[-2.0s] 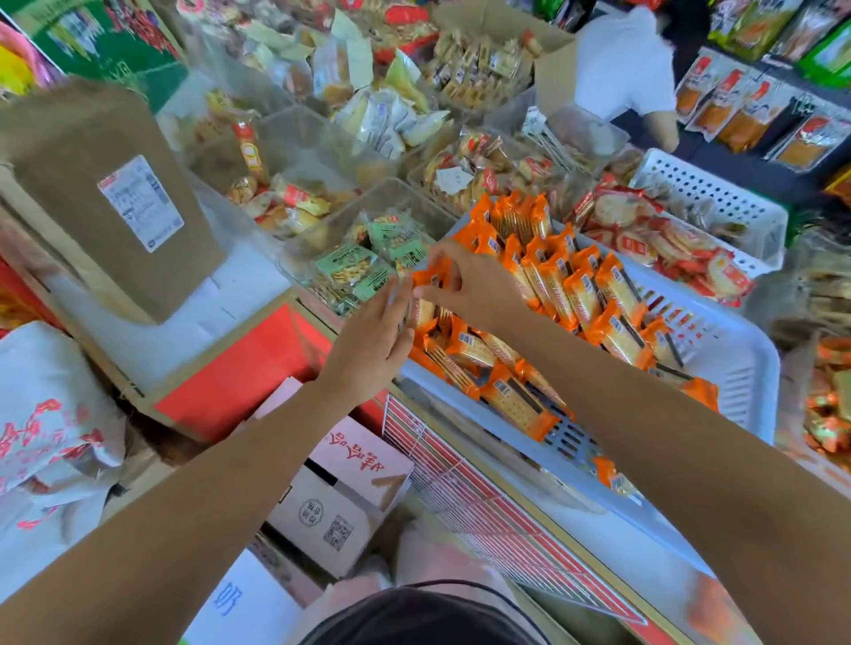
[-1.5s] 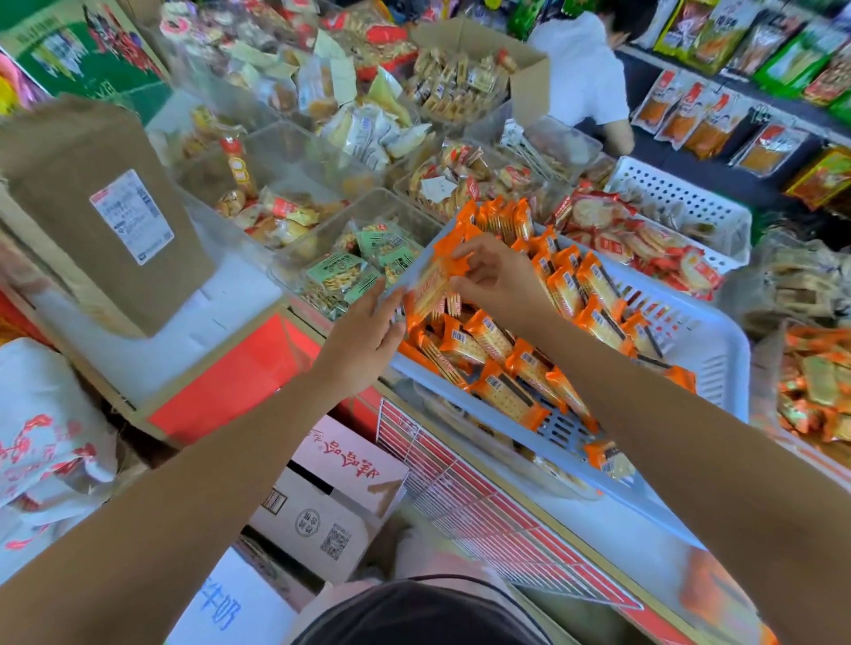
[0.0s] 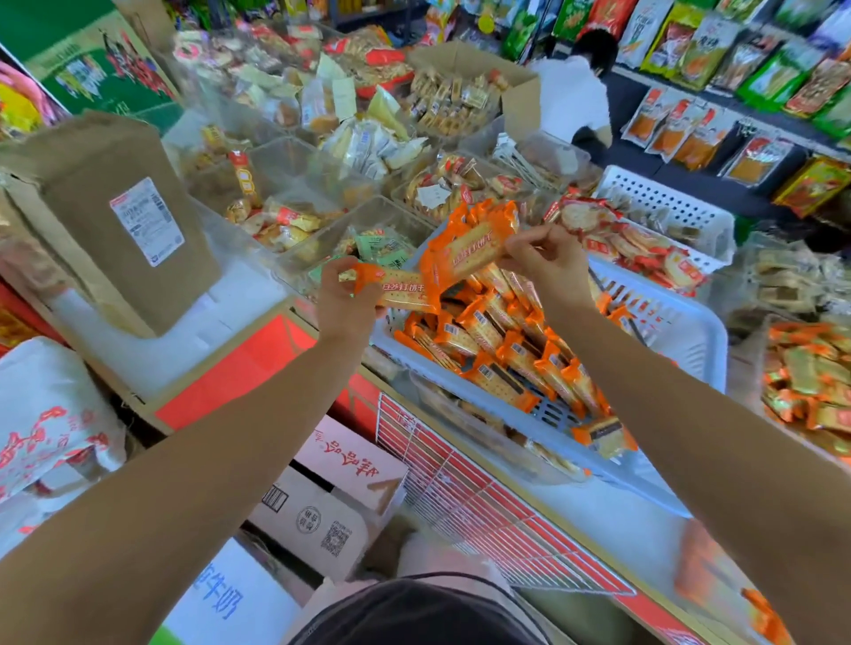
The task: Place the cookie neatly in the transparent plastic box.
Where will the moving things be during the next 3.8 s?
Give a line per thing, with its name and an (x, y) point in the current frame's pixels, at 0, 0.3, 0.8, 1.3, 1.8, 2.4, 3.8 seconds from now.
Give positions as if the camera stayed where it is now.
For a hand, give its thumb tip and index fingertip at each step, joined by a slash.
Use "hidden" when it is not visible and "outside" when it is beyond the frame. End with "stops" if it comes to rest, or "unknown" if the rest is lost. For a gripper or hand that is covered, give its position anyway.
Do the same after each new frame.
orange-wrapped cookie packet: (396, 287) (468, 316) (679, 426) hidden hidden hidden hidden
orange-wrapped cookie packet: (472, 247) (488, 294) (701, 403) outside (827, 567) (751, 521) hidden
left hand: (376, 285)/(362, 261) (439, 305)/(424, 285) (670, 389)/(629, 364) outside/(833, 529) (803, 531)/(790, 508) (777, 524)/(757, 478) (578, 484)/(566, 443)
right hand: (507, 244)/(509, 250) (534, 299)/(541, 308) (743, 436)/(763, 403) outside (838, 606)/outside (761, 544)/(777, 500) (693, 473)/(671, 461)

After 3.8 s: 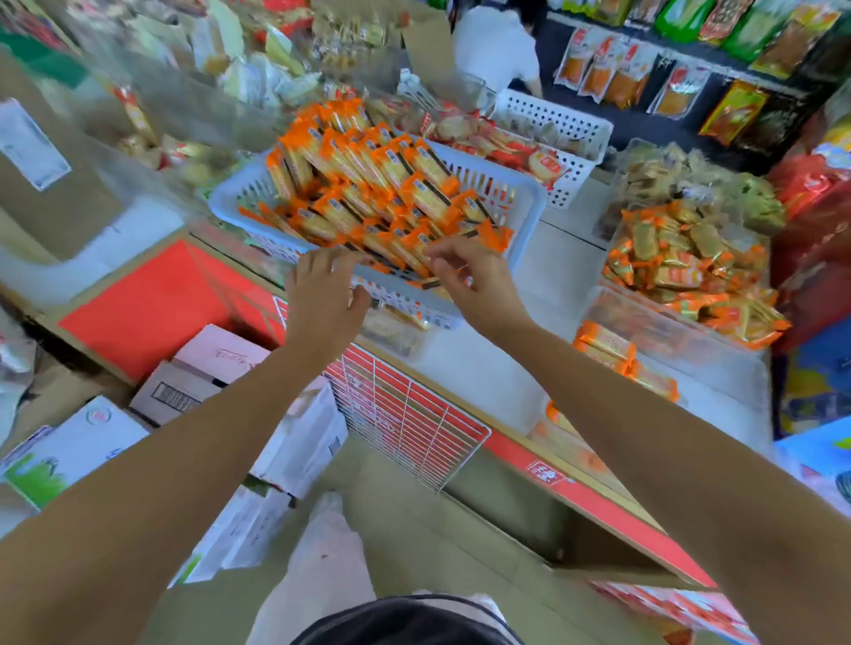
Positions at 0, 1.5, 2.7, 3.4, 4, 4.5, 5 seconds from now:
orange-wrapped cookie packet: hidden (285, 158) (332, 167) (374, 196) (570, 280) hidden hidden
orange-wrapped cookie packet: hidden hidden (368, 124) (368, 153) (590, 248) (658, 366) (595, 381)
left hand: (359, 286)/(363, 266) (245, 165)/(248, 160) (317, 147)/(316, 143) (351, 166)/(359, 162) (567, 246)/(555, 242) (630, 347)/(612, 344) (587, 365)/(583, 333)
right hand: (441, 261)/(428, 257) (320, 143)/(317, 143) (379, 163)/(388, 137) (405, 190)/(419, 162) (591, 290)/(607, 255) (642, 400)/(657, 356) (596, 413)/(611, 381)

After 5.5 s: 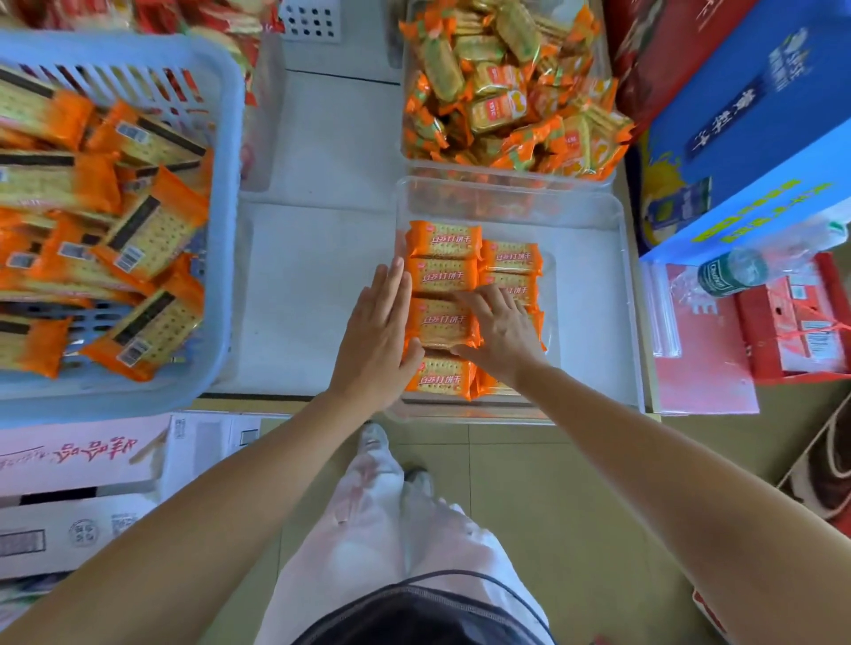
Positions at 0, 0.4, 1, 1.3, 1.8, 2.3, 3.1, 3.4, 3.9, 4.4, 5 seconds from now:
orange-wrapped cookie packet: hidden hidden hidden hidden hidden outside outside outside outside outside (426, 381)
orange-wrapped cookie packet: hidden hidden hidden hidden hidden hidden hidden outside outside outside (433, 367)
left hand: (416, 332)/(405, 273) (388, 347)/(417, 306) outside outside outside outside outside outside outside outside (390, 343)/(374, 326)
right hand: (455, 349)/(461, 295) (449, 261)/(437, 253) outside outside outside outside outside outside outside outside (462, 394)/(457, 329)

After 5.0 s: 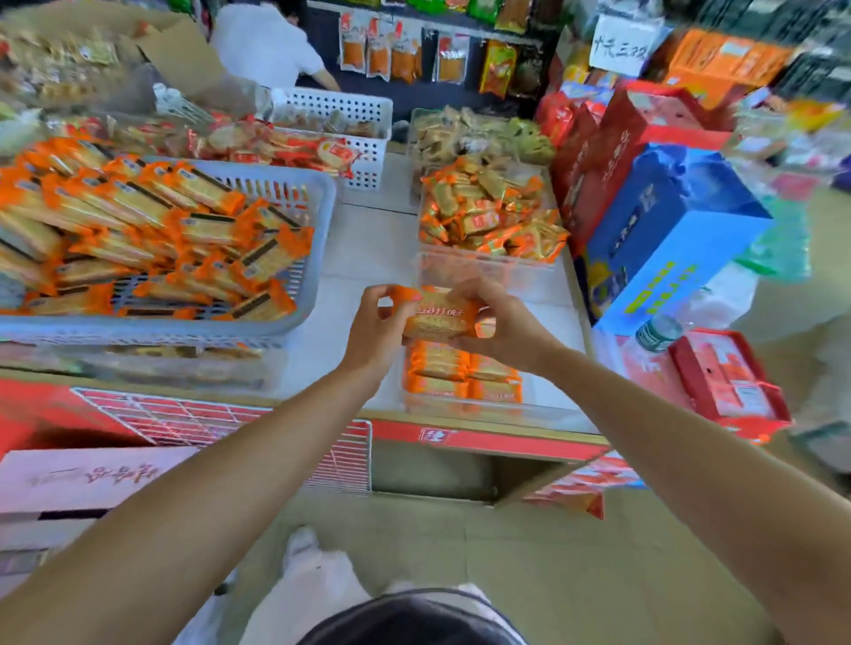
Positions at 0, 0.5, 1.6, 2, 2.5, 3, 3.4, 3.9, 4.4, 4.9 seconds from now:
orange-wrapped cookie packet: (439, 311) (452, 366) (441, 382) stops
orange-wrapped cookie packet: hidden hidden hidden (17, 258) (17, 258) (17, 258) (17, 252) outside outside outside
left hand: (414, 297)/(405, 293) (423, 352)/(418, 333) (421, 360)/(417, 336) (329, 335)/(343, 335) (19, 296)/outside outside outside outside outside outside
right hand: (455, 342)/(453, 297) (470, 386)/(462, 350) (461, 356)/(458, 347) (371, 291)/(360, 294) (121, 264)/(110, 262) outside outside outside outside outside/(10, 284)

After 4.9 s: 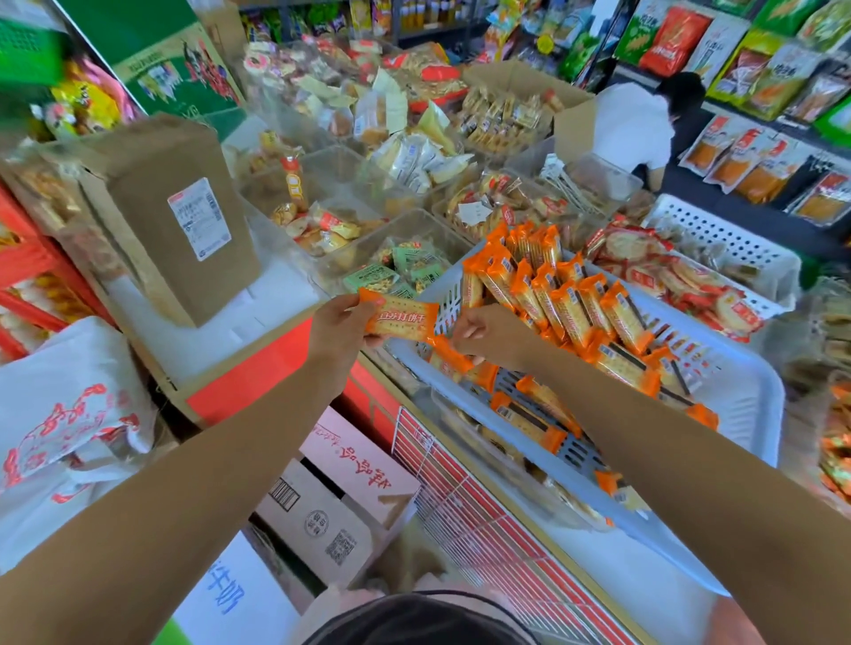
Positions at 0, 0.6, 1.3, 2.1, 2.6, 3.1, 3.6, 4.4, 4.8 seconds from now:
orange-wrapped cookie packet: (399, 317) (410, 324) (422, 315) (735, 509) outside hidden hidden hidden hidden
orange-wrapped cookie packet: (459, 362) (465, 365) (514, 297) (803, 530) outside outside outside outside outside
left hand: (378, 302)/(378, 299) (392, 307)/(391, 308) (404, 296)/(402, 294) (774, 512)/(736, 479) outside outside outside/(835, 542) (844, 594)/(840, 551) outside
right hand: (451, 342)/(455, 343) (487, 339)/(473, 339) (547, 292)/(553, 285) (829, 525)/(839, 496) outside outside outside outside outside

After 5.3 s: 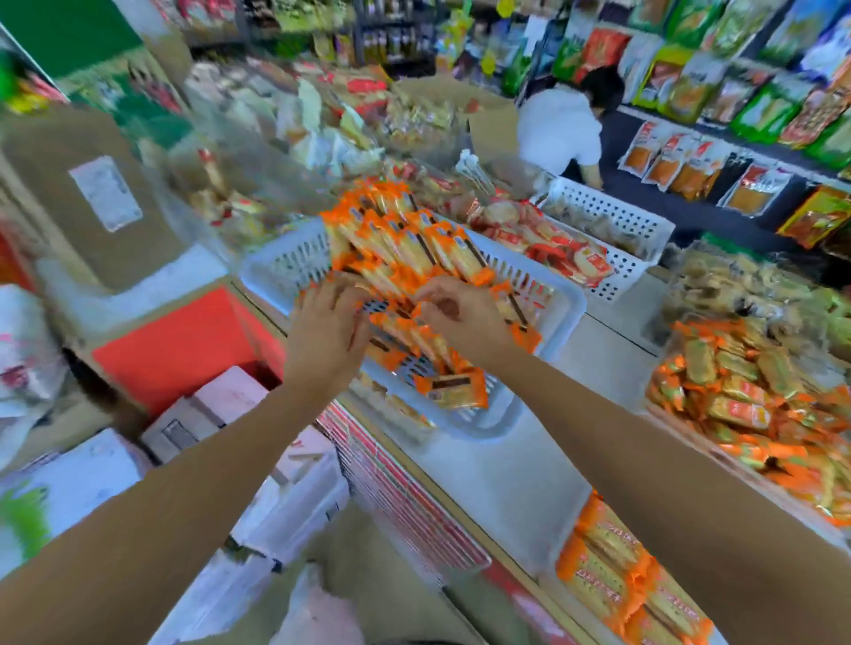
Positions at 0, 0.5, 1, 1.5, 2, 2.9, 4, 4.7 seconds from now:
orange-wrapped cookie packet: hidden (319, 297) (323, 284) (326, 243) (338, 264) (304, 234) (282, 240) (405, 287)
orange-wrapped cookie packet: hidden (336, 271) (333, 268) (331, 262) (330, 262) (328, 263) (329, 218) (437, 274)
left hand: (363, 315)/(367, 305) (269, 272)/(270, 248) (265, 273)/(271, 261) (309, 233)/(310, 223) (331, 232)/(338, 220) (284, 228)/(290, 226) (267, 227)/(275, 228) (391, 272)/(401, 272)
right hand: (425, 303)/(420, 301) (335, 298)/(341, 281) (338, 290)/(347, 273) (360, 224)/(354, 243) (340, 238)/(348, 227) (348, 229)/(353, 239) (349, 223)/(351, 210) (446, 299)/(454, 264)

